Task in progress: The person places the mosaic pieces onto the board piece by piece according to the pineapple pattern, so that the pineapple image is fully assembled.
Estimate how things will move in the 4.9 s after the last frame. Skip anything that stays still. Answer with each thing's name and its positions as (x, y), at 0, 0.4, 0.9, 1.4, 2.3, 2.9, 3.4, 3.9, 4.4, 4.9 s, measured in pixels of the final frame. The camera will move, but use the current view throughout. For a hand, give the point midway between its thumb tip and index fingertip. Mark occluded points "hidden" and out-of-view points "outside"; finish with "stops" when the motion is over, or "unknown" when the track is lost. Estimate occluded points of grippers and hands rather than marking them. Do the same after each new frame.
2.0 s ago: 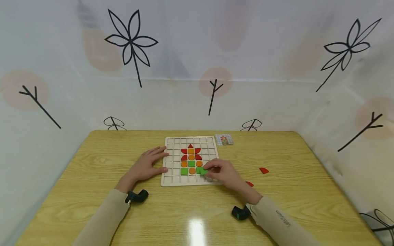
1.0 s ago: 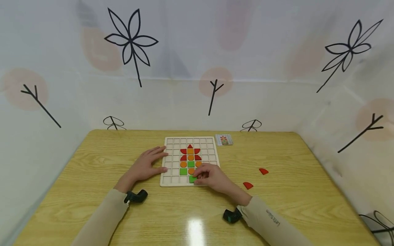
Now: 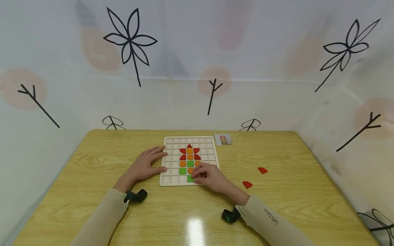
red quarter-circle mosaic piece: (262, 170) (262, 170) (262, 170) (262, 170) (262, 171) (263, 168) (251, 165) (226, 165) (205, 172) (199, 177)
right hand: (197, 181) (197, 180) (199, 177) (234, 165) (267, 169) (267, 169) (256, 164) (231, 163) (210, 172) (205, 176)

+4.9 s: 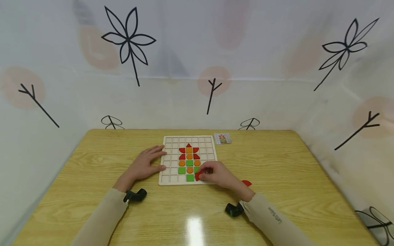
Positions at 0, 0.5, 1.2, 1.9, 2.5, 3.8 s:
red quarter-circle mosaic piece: (247, 183) (247, 183) (247, 183) (247, 183) hidden (241, 171)
right hand: (204, 176) (203, 177) (203, 177) (203, 178) (206, 174) (245, 173)

